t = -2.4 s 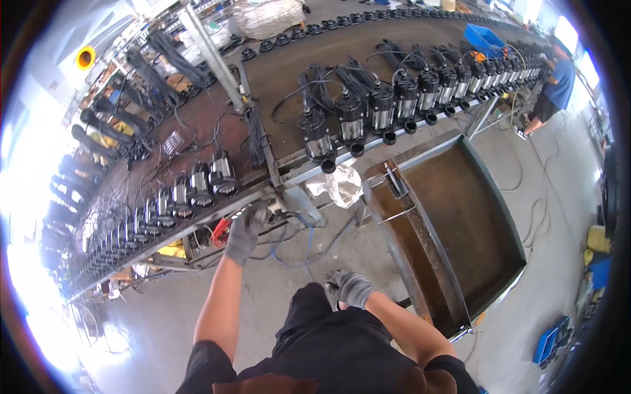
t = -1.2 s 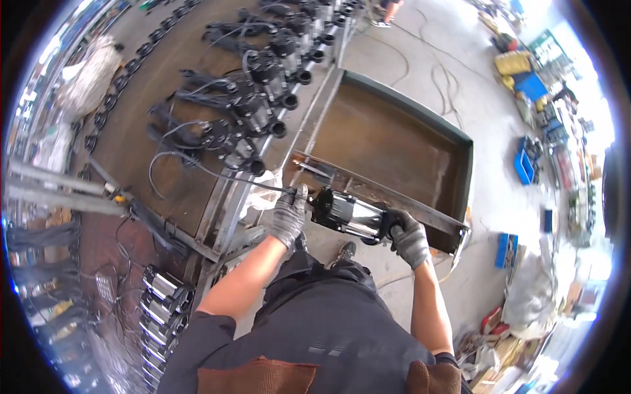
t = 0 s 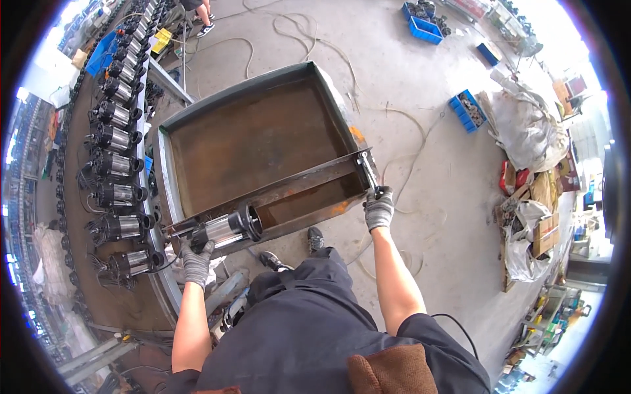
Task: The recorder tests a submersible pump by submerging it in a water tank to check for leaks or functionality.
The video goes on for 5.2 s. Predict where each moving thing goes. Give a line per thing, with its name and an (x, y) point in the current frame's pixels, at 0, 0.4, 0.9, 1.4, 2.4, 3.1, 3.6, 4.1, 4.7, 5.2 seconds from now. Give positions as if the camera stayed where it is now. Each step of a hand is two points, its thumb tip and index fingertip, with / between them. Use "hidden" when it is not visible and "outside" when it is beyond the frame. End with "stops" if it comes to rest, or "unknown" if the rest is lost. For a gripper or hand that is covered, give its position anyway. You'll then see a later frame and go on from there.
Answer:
metal tube fitting with brass tip: hidden (366, 188) (287, 213) (270, 220) stops
right hand: (370, 191)/(375, 192) (366, 189)/(366, 187) (304, 214)/(301, 211) (279, 215)/(275, 211) (273, 204)/(275, 202) (273, 205)/(279, 216) (282, 212)/(275, 203) (278, 211)/(275, 206) (284, 216)/(275, 208) (281, 223)/(272, 209)

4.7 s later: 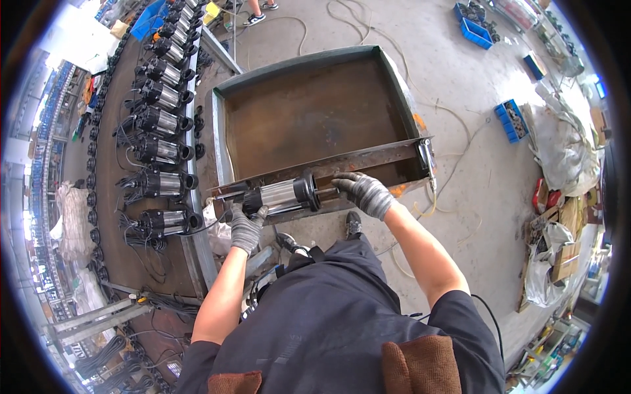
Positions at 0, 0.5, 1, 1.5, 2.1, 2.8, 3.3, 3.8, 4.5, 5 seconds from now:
metal tube fitting with brass tip: (230, 195) (230, 195) (230, 195) (230, 195) (230, 195) (230, 195) (230, 195) (233, 195) (227, 209) (231, 209)
metal air nozzle with hose: (429, 165) (429, 165) (429, 165) (421, 148) (360, 199) (378, 208) (431, 175) (426, 164) stops
left hand: (263, 209)/(250, 198) (265, 209)/(245, 199) (263, 208)/(245, 198) (265, 210)/(248, 200) (267, 210)/(251, 204) (264, 210)/(247, 200) (259, 211)/(247, 205) (225, 191)/(228, 195) (219, 205)/(224, 202) (227, 209)/(234, 199)
right hand: (343, 191)/(335, 181) (338, 197)/(331, 182) (399, 167)/(404, 160) (414, 139)/(423, 140) (355, 173)/(351, 181) (368, 172)/(364, 178) (423, 147)/(425, 145) (323, 170)/(325, 165) (293, 171)/(300, 170) (293, 171)/(301, 169)

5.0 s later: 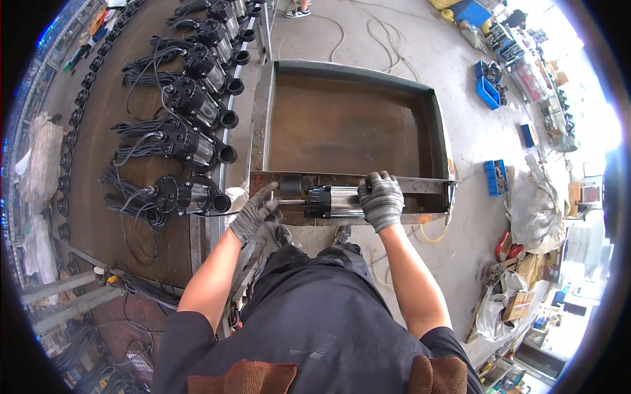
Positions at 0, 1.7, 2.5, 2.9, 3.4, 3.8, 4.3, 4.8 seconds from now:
metal air nozzle with hose: (451, 200) (451, 200) (451, 200) (451, 200) (451, 200) (447, 200) (324, 245) (257, 226)
left hand: (275, 200)/(278, 190) (276, 204)/(278, 188) (274, 205)/(267, 194) (278, 205)/(276, 200) (262, 208)/(253, 192) (283, 224)/(270, 212) (282, 199)/(293, 204) (249, 184)/(255, 195)

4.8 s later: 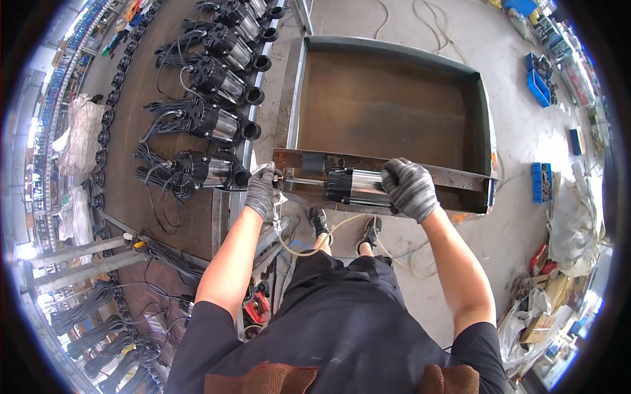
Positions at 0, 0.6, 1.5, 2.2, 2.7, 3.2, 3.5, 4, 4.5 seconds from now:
steel and black submersible pump: (365, 188) (363, 187) (371, 192) (371, 192) (367, 188) (436, 126) (418, 129) (393, 128) (385, 127)
metal air nozzle with hose: (276, 205) (270, 204) (481, 199) (490, 198) stops
thin metal rod: hidden hidden hidden (276, 183) (282, 191) (341, 188) stops
left hand: (271, 161)/(277, 172) (281, 163)/(284, 175) (437, 188)/(436, 178) (274, 193)/(265, 184) (274, 203)/(266, 186) (306, 154)/(303, 149) (336, 122)/(326, 125) (329, 125)/(319, 134) (325, 124)/(316, 132)
right hand: (386, 174)/(389, 171) (387, 176)/(390, 173) (470, 220)/(474, 215) (445, 197)/(448, 189) (400, 183)/(403, 178) (466, 128)/(468, 123) (438, 124)/(439, 114) (408, 125)/(412, 112) (455, 154)/(452, 147)

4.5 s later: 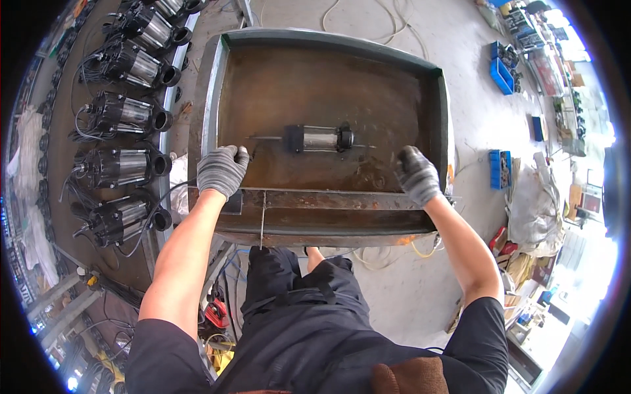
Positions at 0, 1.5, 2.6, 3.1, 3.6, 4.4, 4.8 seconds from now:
steel and black submersible pump: (318, 139) (318, 139) (334, 147) (328, 154) stops
left hand: (242, 148)/(233, 156) (237, 148)/(226, 154) (335, 152)/(325, 148) (319, 154)/(315, 151) (318, 153)/(313, 152) (316, 153)/(311, 148) (314, 152)/(310, 147)
right hand: (403, 170)/(401, 161) (418, 163)/(418, 166) stops

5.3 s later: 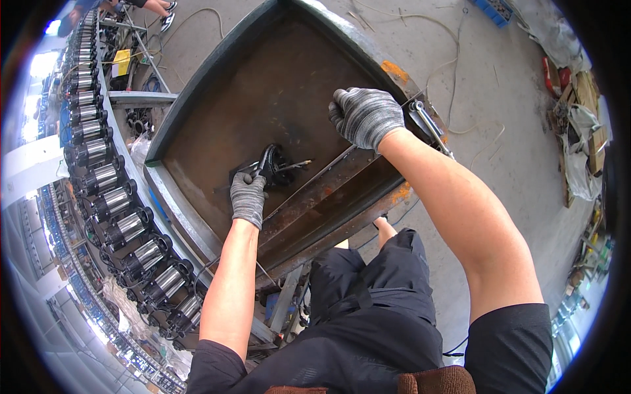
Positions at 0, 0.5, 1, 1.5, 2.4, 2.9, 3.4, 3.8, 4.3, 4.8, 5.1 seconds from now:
steel and black submersible pump: (270, 166) (270, 167) (269, 166) (264, 168) (236, 321) (253, 315) (245, 338) hidden hidden hidden hidden
metal tube fitting with brass tip: (296, 165) (296, 165) (296, 165) (296, 165) (334, 185) hidden hidden hidden hidden hidden hidden
coiled black power cable: hidden hidden hidden hidden (182, 316) (182, 316) (182, 316) (182, 316) (179, 320) (207, 336) (248, 353)
left hand: (262, 176)/(252, 179) (262, 176)/(252, 179) (261, 176)/(251, 179) (251, 178)/(240, 184) (290, 254)/(278, 257) (316, 256)/(302, 251) (279, 334)/(275, 333) (340, 358)/(340, 358) (379, 354)/(381, 354) (281, 356)/(278, 353) (286, 369)/(283, 369)
right hand: (339, 107)/(348, 107) (340, 107)/(347, 107) (340, 106)/(347, 106) (335, 108)/(346, 105) (342, 211)/(333, 207) (355, 197)/(349, 190) (216, 331)/(211, 329) (230, 318)/(228, 317) (195, 314)/(186, 313) (210, 328)/(204, 329) (239, 330)/(229, 340)

